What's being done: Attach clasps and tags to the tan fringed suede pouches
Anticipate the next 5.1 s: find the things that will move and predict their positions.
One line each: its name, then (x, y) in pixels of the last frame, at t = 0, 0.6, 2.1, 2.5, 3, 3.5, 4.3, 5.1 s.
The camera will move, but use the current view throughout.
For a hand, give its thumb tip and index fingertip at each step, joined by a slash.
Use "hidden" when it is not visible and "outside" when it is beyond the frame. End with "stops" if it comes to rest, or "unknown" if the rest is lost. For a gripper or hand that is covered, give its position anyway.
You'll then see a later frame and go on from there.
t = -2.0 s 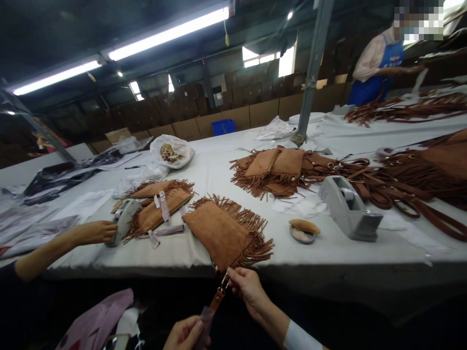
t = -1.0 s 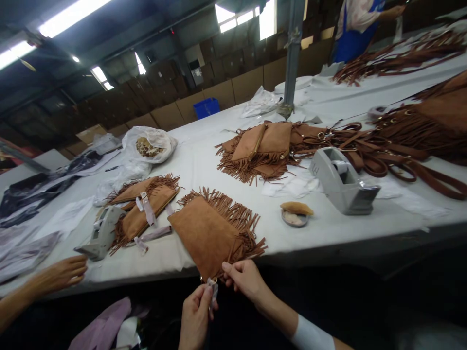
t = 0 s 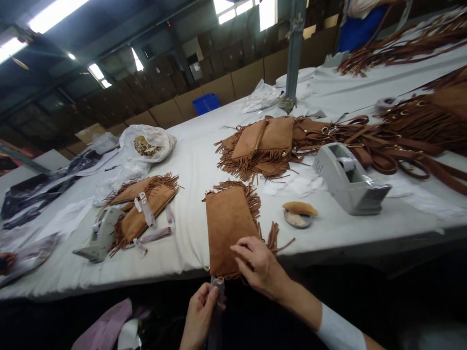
translucent white wrapping paper: (217, 295) (223, 286) (223, 294) (220, 293) (214, 294) (210, 289) (206, 293) (202, 293)
left hand: (219, 284)/(222, 294) (225, 272)/(229, 284) unknown
right hand: (240, 255)/(232, 247) (229, 267)/(223, 267) (225, 278)/(227, 278) (223, 268)/(225, 272) (218, 289)/(223, 303) (209, 289)/(212, 291) (200, 295)/(207, 300) (202, 281)/(203, 291)

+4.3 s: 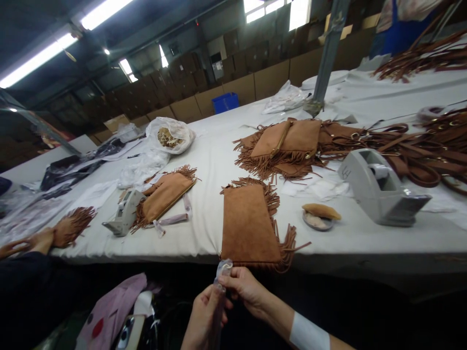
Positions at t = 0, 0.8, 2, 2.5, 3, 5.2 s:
translucent white wrapping paper: (223, 276) (219, 276) (226, 277) (225, 282) (234, 275) (244, 272)
left hand: (219, 282)/(228, 296) (217, 281)/(219, 280) (225, 287)/(226, 273) (209, 309)/(215, 294) (230, 276)/(234, 279) (243, 282)/(245, 289)
right hand: (218, 276)/(223, 283) (220, 265)/(220, 274) (225, 260)/(222, 272) (224, 254)/(228, 275) (231, 253)/(234, 274) (396, 256)/(394, 262)

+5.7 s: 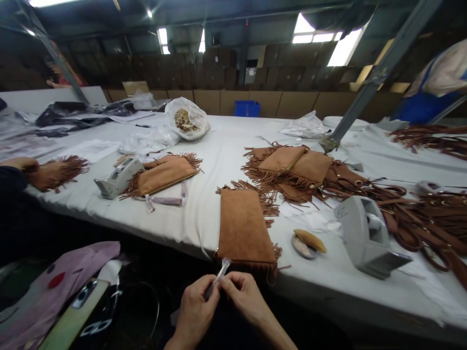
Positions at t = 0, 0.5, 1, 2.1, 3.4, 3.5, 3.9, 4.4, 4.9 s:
translucent white wrapping paper: (222, 271) (221, 269) (221, 271) (231, 274) (284, 267) stops
left hand: (220, 282)/(223, 286) (217, 284)/(223, 289) (219, 285)/(219, 278) (228, 283)/(229, 296) (224, 256)/(224, 252) (231, 254)/(232, 252) (254, 265)/(255, 269) (270, 267)/(275, 272) (268, 246)/(268, 247)
right hand: (219, 274)/(220, 290) (218, 271)/(225, 289) (221, 271)/(225, 285) (227, 282)/(226, 270) (260, 252)/(256, 245) (260, 252)/(256, 247) (261, 260)/(256, 256) (296, 258)/(289, 250) (317, 257)/(313, 252)

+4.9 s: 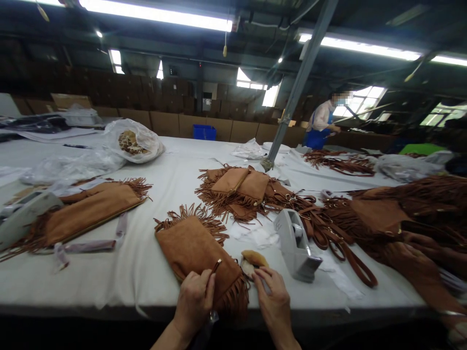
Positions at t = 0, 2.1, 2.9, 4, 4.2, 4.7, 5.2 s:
tan fringed suede pouch with strap: (197, 255) (192, 248) (192, 246) (191, 255) (190, 255) (191, 251) (186, 260)
translucent white wrapping paper: hidden (222, 250) (219, 254) (170, 347) outside (169, 340) outside
left hand: (212, 274)/(214, 275) (204, 268)/(208, 260) (205, 267)/(208, 270) (161, 313)/(180, 341) (170, 325)/(179, 348) (176, 314)/(174, 334) (180, 341)/outside
right hand: (257, 273)/(254, 268) (226, 245)/(223, 248) (221, 250)/(219, 249) (182, 319)/(171, 324) (184, 326)/(169, 321) (195, 306)/(177, 297) (203, 315)/(183, 310)

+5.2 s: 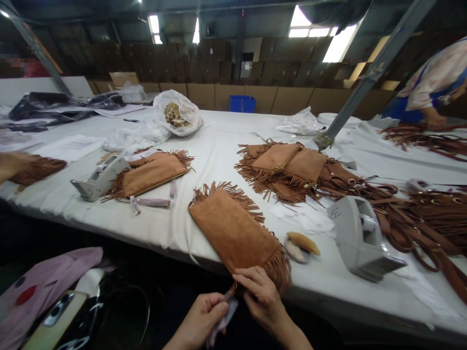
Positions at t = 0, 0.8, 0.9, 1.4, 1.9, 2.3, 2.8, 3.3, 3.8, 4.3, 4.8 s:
translucent white wrapping paper: (223, 317) (223, 303) (223, 302) (219, 299) (220, 301) (224, 297) (229, 287) (230, 289) (234, 291) (221, 305) (234, 292)
left hand: (230, 298)/(232, 311) (235, 279)/(234, 288) (234, 279)/(233, 286) (221, 277)/(226, 285) (208, 282)/(208, 297) (235, 282)/(240, 299) (232, 286)/(233, 297) (231, 288)/(236, 295) (224, 306)/(235, 286) (203, 315)/(208, 304) (239, 288)/(234, 308)
right hand: (249, 283)/(232, 274) (251, 296)/(241, 283) (250, 299)/(245, 296) (232, 283)/(231, 298) (233, 284)/(238, 303) (233, 284)/(236, 302) (233, 285)/(233, 298) (232, 284)/(234, 301) (234, 285)/(234, 299) (236, 279)/(235, 296) (239, 280)/(241, 302)

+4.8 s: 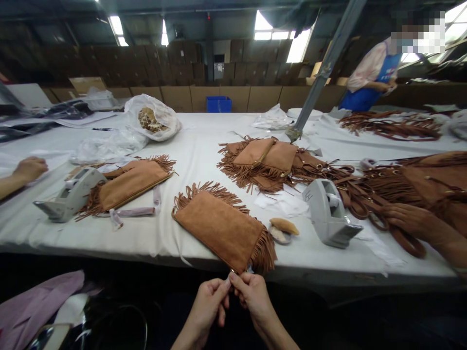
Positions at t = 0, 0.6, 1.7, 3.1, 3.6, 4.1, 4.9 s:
left hand: (232, 277)/(230, 297) (231, 280)/(230, 297) (230, 280)/(230, 298) (224, 282)/(228, 293) (226, 283)/(230, 298) (233, 291)/(230, 280) (227, 278)/(227, 280)
right hand: (231, 270)/(236, 290) (362, 236)/(359, 234) (352, 240)/(348, 247) (228, 277)/(236, 295) (226, 276)/(233, 289) (227, 276)/(233, 293) (248, 284)/(243, 294)

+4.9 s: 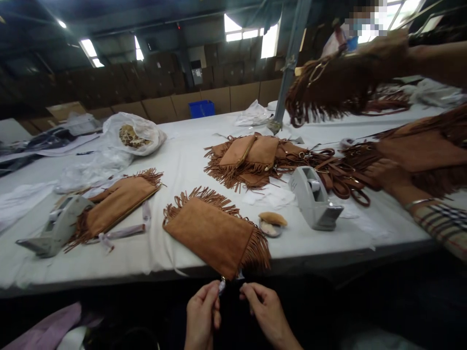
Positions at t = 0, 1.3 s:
left hand: (219, 281)/(221, 283) (210, 287)/(217, 287)
right hand: (240, 283)/(238, 294) (243, 286)/(240, 275)

